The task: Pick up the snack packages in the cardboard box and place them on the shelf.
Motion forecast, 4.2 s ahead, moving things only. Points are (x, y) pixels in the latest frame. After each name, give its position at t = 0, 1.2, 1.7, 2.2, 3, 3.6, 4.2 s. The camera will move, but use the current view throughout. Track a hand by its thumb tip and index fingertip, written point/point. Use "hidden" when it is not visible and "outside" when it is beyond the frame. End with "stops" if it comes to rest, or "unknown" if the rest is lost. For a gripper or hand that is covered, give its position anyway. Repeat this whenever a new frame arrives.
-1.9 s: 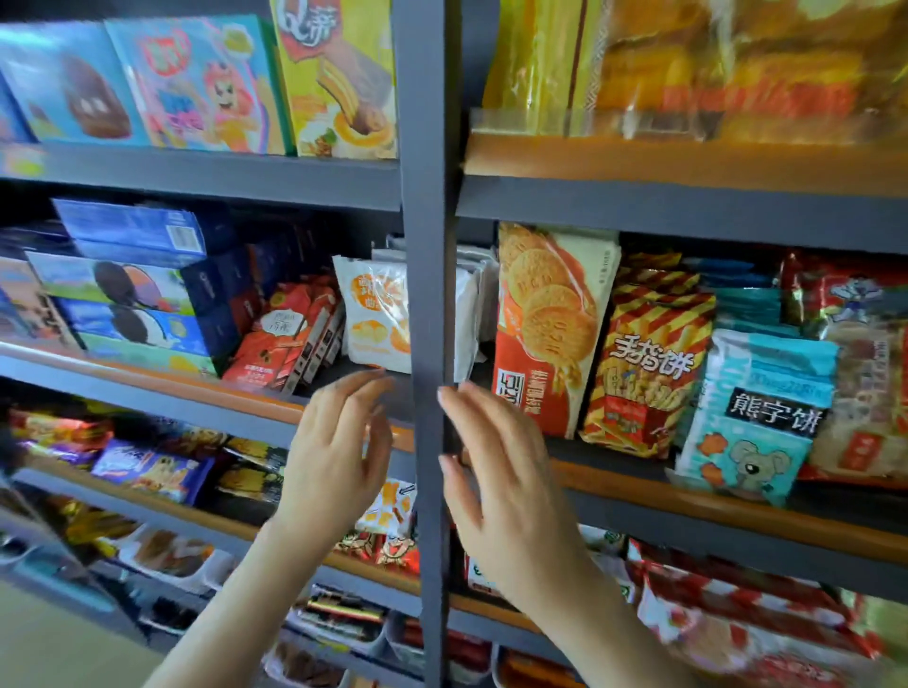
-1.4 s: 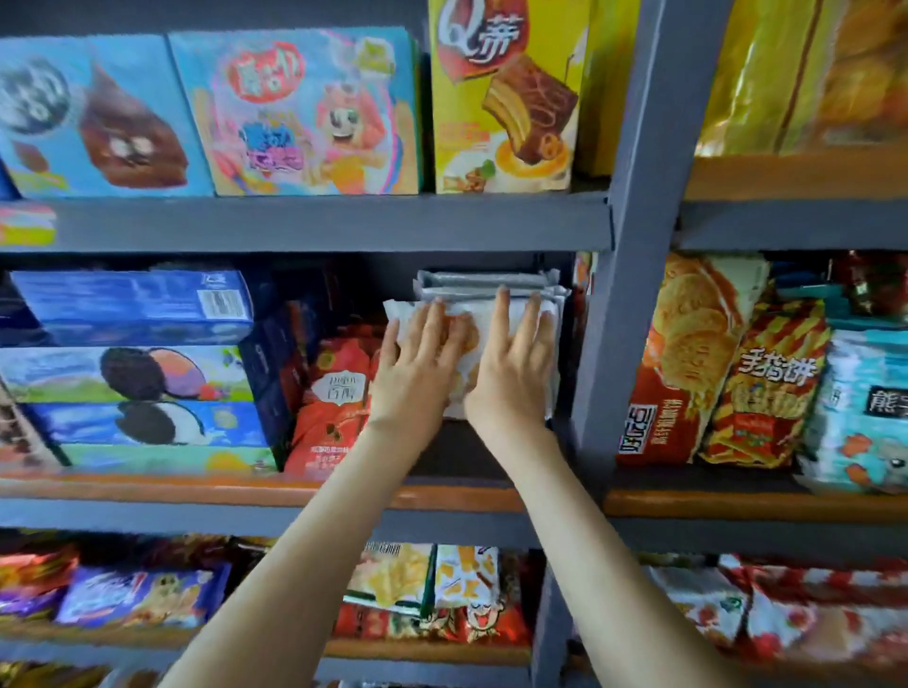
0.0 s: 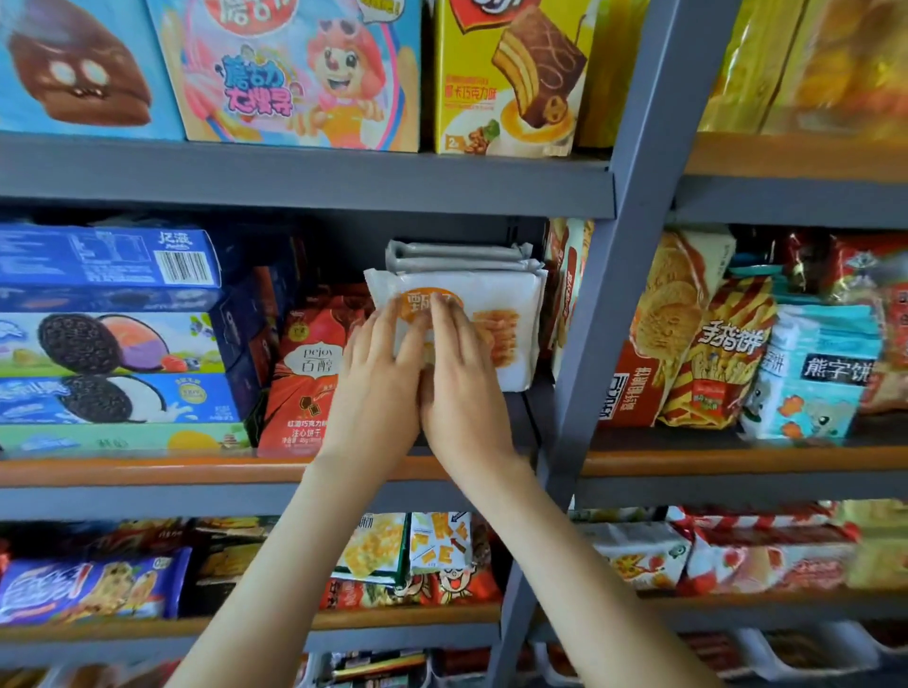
white and orange snack packet: (457, 329) (438, 338) (438, 338) (438, 338) (438, 338) (438, 338) hidden
red-edged rice cracker bag: (872, 312) (872, 312) (872, 312) (872, 312) (872, 312) (837, 323) (842, 327)
left hand: (409, 367)/(411, 311) (606, 398)/(663, 294) (634, 393)/(704, 298) (689, 404)/(748, 318) (890, 416)/(907, 370) (828, 438)/(870, 323) outside
right hand: (431, 352)/(441, 289) (680, 398)/(742, 297) (681, 401)/(687, 305) (790, 424)/(869, 320) outside (884, 389)/(874, 333) outside

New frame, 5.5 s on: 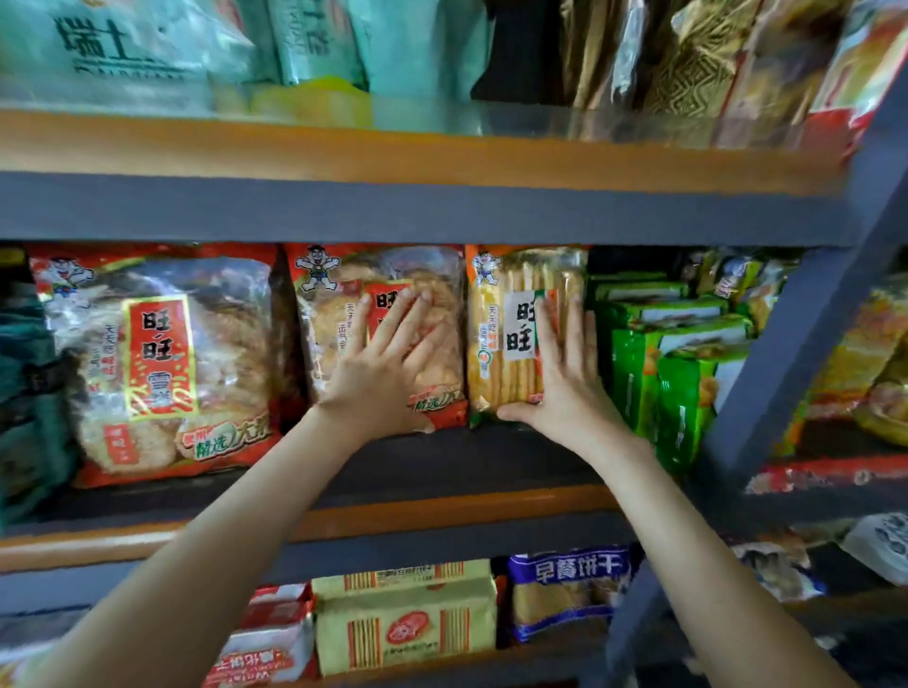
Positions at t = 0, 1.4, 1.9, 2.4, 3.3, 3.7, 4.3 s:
left hand: (433, 422)/(432, 312) (613, 410)/(630, 337) (829, 407)/(843, 346) (767, 398)/(756, 348) (711, 373)/(640, 326) (682, 380)/(632, 330) (678, 297)/(674, 278)
right hand: (493, 410)/(549, 296) (637, 400)/(646, 340) (814, 390)/(829, 330) (765, 416)/(776, 346) (732, 395)/(703, 296) unknown

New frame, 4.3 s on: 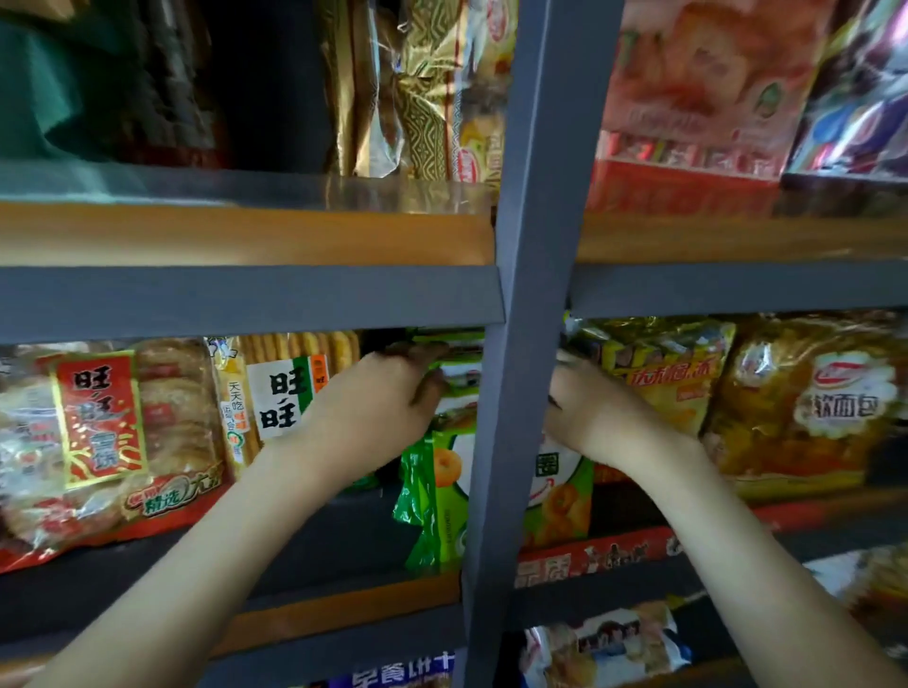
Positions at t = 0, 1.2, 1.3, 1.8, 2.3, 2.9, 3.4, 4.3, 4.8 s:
green ring biscuit bag: (504, 489) (485, 481) stops
golden soft bread bag: (816, 404) (816, 404) (800, 401) (774, 399) (766, 400) (796, 395) (762, 397) (723, 393) (741, 394)
left hand: (437, 361)/(451, 336) (744, 441)/(749, 359) (745, 434)/(725, 353) (622, 444)/(688, 356) (715, 433)/(758, 353) (868, 421)/(856, 369) (852, 410)/(803, 385) (800, 419)/(793, 371) (824, 414)/(803, 362)
right hand: (508, 376)/(495, 345) (820, 419)/(847, 373) (827, 417)/(905, 366) (801, 423)/(841, 358) (797, 425)/(830, 363) (875, 430)/(839, 373) (800, 389)/(808, 333) (800, 394)/(774, 349) (800, 404)/(779, 353)

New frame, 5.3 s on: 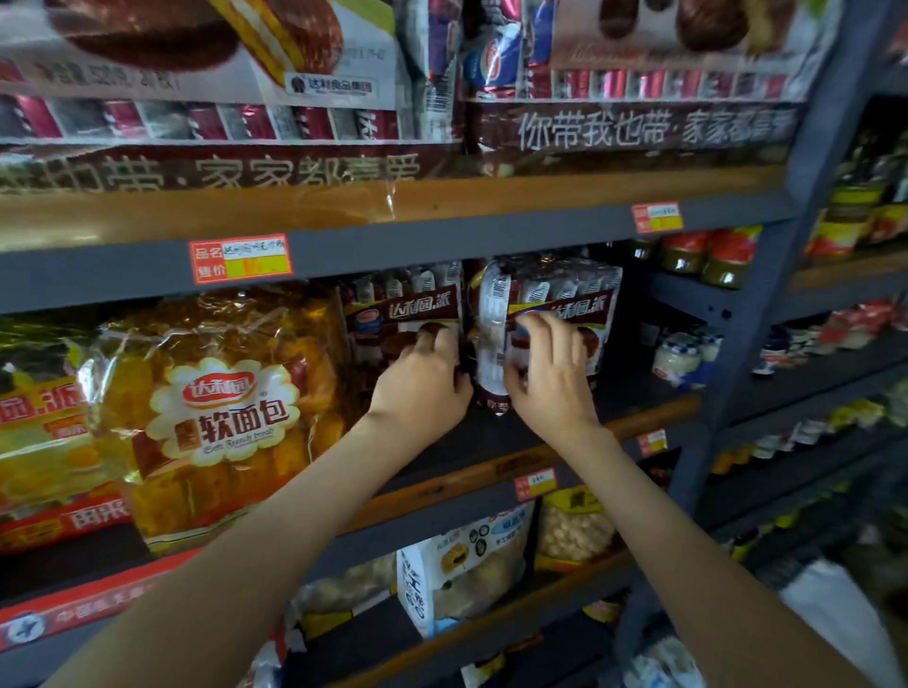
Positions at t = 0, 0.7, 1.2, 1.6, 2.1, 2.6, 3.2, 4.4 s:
brown and white chocolate pie pack: (550, 329) (539, 329) (564, 323) (573, 324) stops
left hand: (466, 369)/(451, 336) (548, 351)/(533, 325) (582, 340)/(535, 322) (424, 379)/(415, 308) (406, 367)/(415, 292) (405, 357)/(443, 290) (444, 390)/(439, 310) (474, 393)/(444, 350)
right hand: (510, 364)/(527, 317) (544, 376)/(585, 294) (563, 381)/(597, 296) (511, 378)/(514, 310) (471, 390)/(465, 320) (495, 372)/(471, 322) (537, 361)/(562, 299) (545, 377)/(547, 333)

